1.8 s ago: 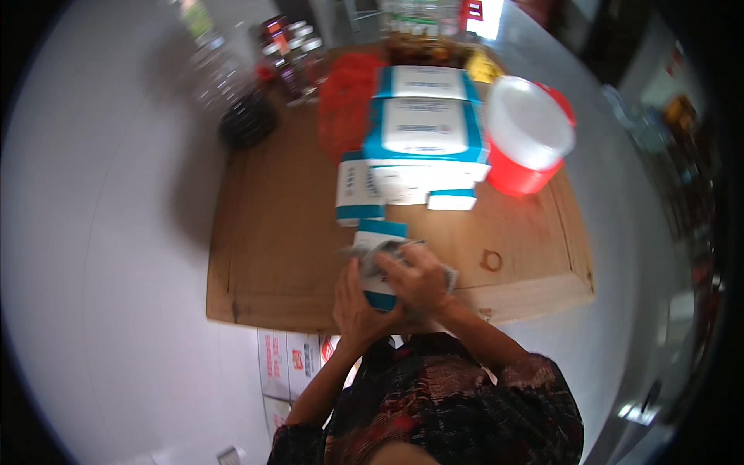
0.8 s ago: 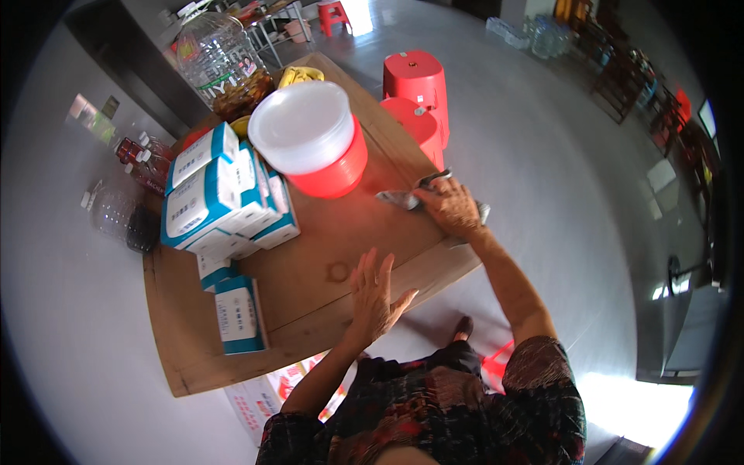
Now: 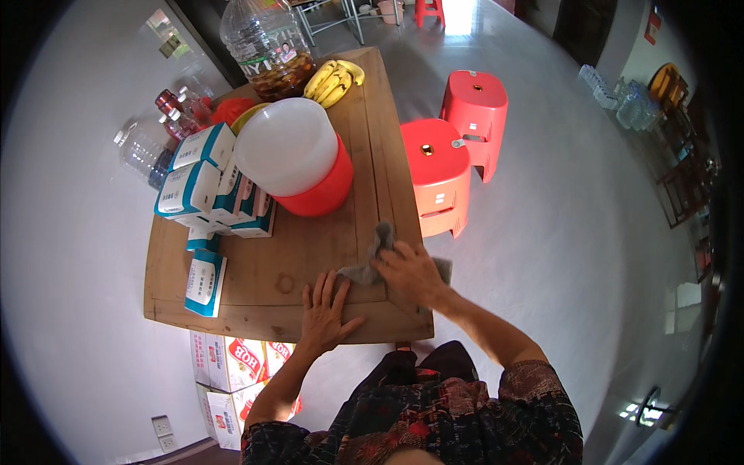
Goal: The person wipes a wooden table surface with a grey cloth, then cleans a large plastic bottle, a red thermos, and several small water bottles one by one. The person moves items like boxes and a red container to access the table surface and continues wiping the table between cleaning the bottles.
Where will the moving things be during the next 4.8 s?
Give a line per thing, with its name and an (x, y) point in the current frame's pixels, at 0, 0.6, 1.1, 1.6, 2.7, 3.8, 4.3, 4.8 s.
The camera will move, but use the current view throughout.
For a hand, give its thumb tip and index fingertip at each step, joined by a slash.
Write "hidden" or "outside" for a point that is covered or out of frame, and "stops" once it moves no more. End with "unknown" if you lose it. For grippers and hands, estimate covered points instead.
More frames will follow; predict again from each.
grey cloth: (384, 258) (371, 203) (367, 153) (452, 143) (563, 115) (478, 43) (421, 44) (359, 53)
left hand: (362, 319)/(346, 282) (408, 275)/(368, 249) (417, 289)/(384, 254) (415, 284)/(380, 255) (519, 124)/(506, 120) (474, 64)/(465, 69) (428, 45)/(420, 51) (391, 45)/(384, 51)
right hand: (389, 272)/(378, 260) (375, 210)/(366, 204) (370, 160)/(359, 153) (456, 137)/(453, 135) (558, 108)/(562, 111) (474, 39)/(474, 41) (441, 28)/(444, 29) (353, 50)/(355, 54)

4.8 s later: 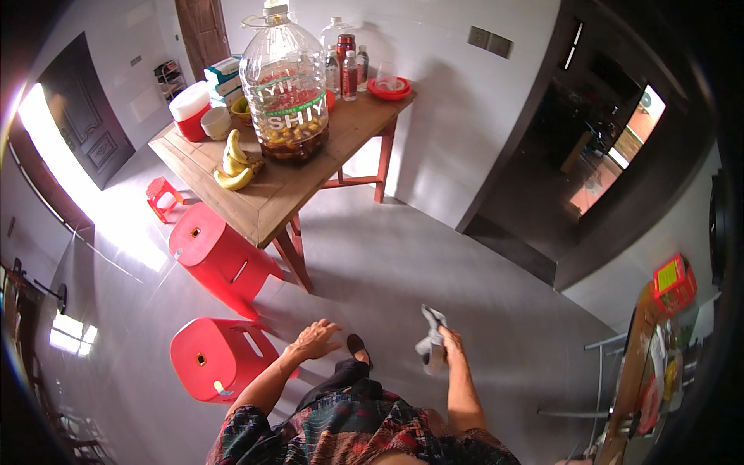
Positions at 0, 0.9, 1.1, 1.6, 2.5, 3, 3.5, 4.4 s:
grey cloth: (431, 337) (382, 129) (373, 131) (344, 158) (346, 160) (344, 166) (332, 172) (320, 158)
bunch of bananas: (236, 165) (236, 165) (236, 165) (236, 165) (233, 168) (223, 167) (204, 171) (201, 188)
large plastic bottle with soaking fruit: (286, 93) (286, 93) (286, 93) (286, 93) (281, 91) (278, 89) (271, 84) (240, 96)
left hand: (340, 347)/(339, 330) (325, 198)/(306, 183) (321, 198)/(300, 187) (306, 170)/(281, 167) (253, 177)/(219, 196) (240, 178)/(212, 184) (215, 178)/(202, 176) (197, 190)/(185, 200)
right hand: (440, 329)/(438, 333) (384, 119)/(382, 119) (369, 122)/(371, 119) (347, 161)/(338, 157) (333, 147)/(320, 135) (332, 150)/(322, 140) (323, 156)/(314, 143) (332, 156)/(324, 145)

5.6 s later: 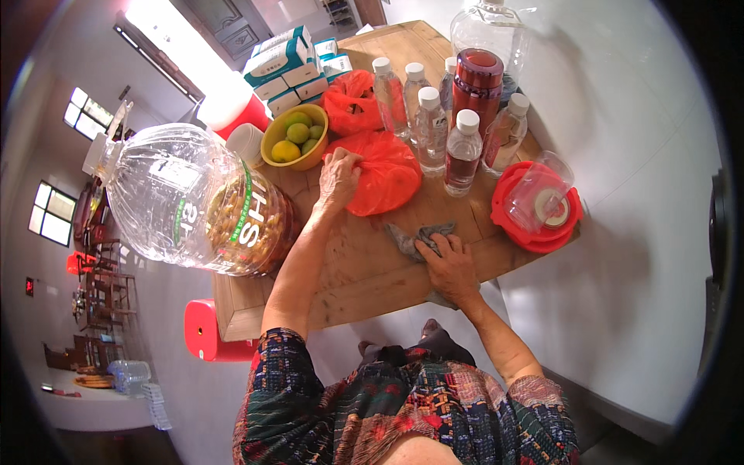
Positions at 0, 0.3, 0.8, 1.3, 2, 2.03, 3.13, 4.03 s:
grey cloth: (421, 241) (420, 240) (420, 241) (421, 226) (376, 151) (376, 151) (513, 278) (565, 266)
tied red plastic bag: (375, 172) (374, 173) (372, 175) (344, 190) (341, 199) stops
red lid holding clear cup and tape: (536, 206) (536, 206) (536, 206) (536, 206) (536, 206) (536, 206) (536, 206) (526, 219)
left hand: (358, 172)/(360, 158) (345, 179)/(344, 170) (330, 176)/(332, 169) (301, 182)/(307, 173) (359, 235)/(335, 198) (357, 233)/(334, 197) (362, 222)/(342, 194) (483, 216)/(482, 214)
right hand: (433, 260)/(422, 243) (432, 261)/(422, 243) (432, 263)/(422, 244) (430, 244)/(425, 223) (373, 165)/(369, 156) (374, 166)/(371, 157) (518, 277)/(528, 273) (559, 231)/(559, 233)

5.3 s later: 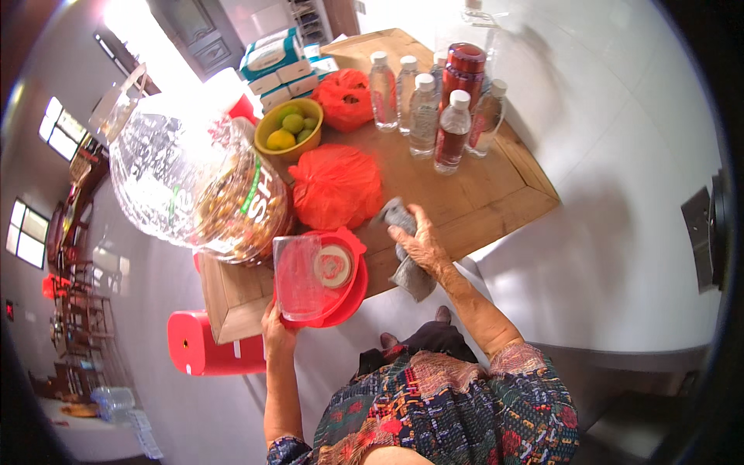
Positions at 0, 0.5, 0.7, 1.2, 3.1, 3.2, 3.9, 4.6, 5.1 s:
grey cloth: (403, 244) (436, 204) (486, 186) (506, 174) (486, 130) (482, 122) (447, 93) (480, 143) (534, 106)
small clear water bottle: (487, 119) (487, 119) (487, 119) (487, 119) (466, 176) (469, 169) (469, 170) (426, 183) (401, 156)
left hand: (278, 300)/(285, 291) (257, 324)/(248, 317) (326, 298)/(303, 288) (486, 162)/(469, 134) (485, 175)/(466, 157) (487, 175)/(466, 155) (490, 207)/(450, 177) (446, 199)/(412, 182) (423, 173)/(380, 159)
right hand: (389, 230)/(403, 209) (442, 222)/(440, 202) (486, 200)/(489, 181) (507, 190)/(508, 172) (489, 129)/(494, 126) (481, 113)/(494, 107) (450, 81)/(464, 72) (481, 157)/(477, 137) (537, 103)/(533, 96)

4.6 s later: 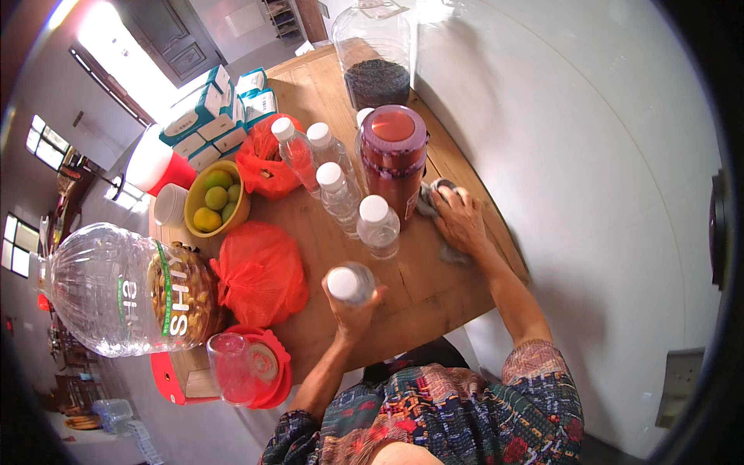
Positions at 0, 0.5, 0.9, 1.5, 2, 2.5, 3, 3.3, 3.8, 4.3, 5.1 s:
grey cloth: (438, 202) (504, 193) (385, 151) (488, 170) (471, 197) (389, 278) (368, 303) (394, 316) (386, 441) (428, 373) (383, 397)
small clear water bottle: (350, 285) (322, 250) (318, 268) stops
red thermos: (393, 160) (393, 160) (387, 176) (460, 208) (477, 244) (431, 238) (390, 266) (399, 301) (367, 358) (339, 326) (327, 321)
left hand: (383, 288)/(342, 270) (356, 258)/(307, 241) (359, 298)/(303, 288) (469, 291)/(439, 238) (496, 277)/(456, 218) (449, 316)/(433, 274) (416, 340)/(397, 296) (415, 373)/(380, 305) (378, 423)/(379, 338) (359, 412)/(342, 335) (345, 408)/(304, 329)
right hand: (439, 219)/(435, 195) (508, 191)/(506, 174) (372, 157)/(361, 114) (498, 177)/(502, 137) (492, 219)/(507, 191) (436, 300)/(453, 241) (404, 328)/(440, 266) (445, 322)/(455, 270) (368, 423)/(336, 396) (344, 356)/(329, 329) (341, 369)/(335, 314)

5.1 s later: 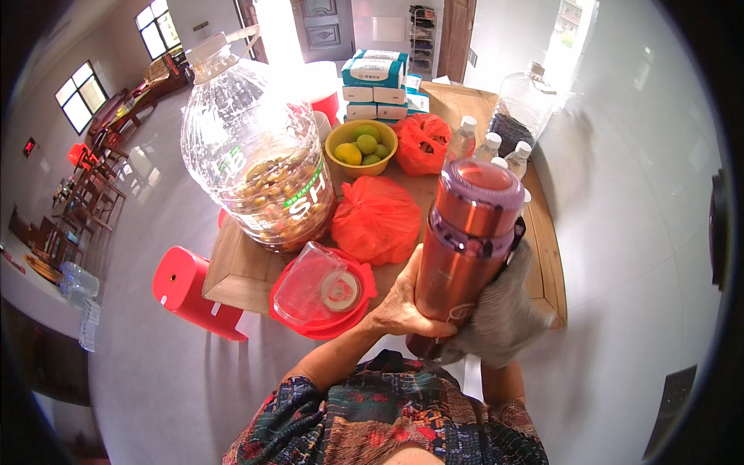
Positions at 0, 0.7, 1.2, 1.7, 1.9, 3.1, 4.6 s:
grey cloth: (502, 314) (463, 330) (481, 313) (527, 275) (532, 294) (508, 305) (463, 305)
red thermos: (463, 253) (479, 204) (410, 217) (445, 283) (435, 264) (432, 285) (415, 218)
left hand: (450, 331)/(449, 248) (485, 287)/(447, 201) (446, 279)/(417, 230) (436, 344)/(446, 282) (437, 342)/(438, 276) (440, 356)/(446, 283) (439, 287)/(424, 250)
right hand: (490, 273)/(494, 236) (480, 289)/(477, 260) (468, 307)/(506, 260) (497, 235)/(497, 173) (479, 268)/(513, 202) (515, 247)/(484, 242) (464, 298)/(480, 265)

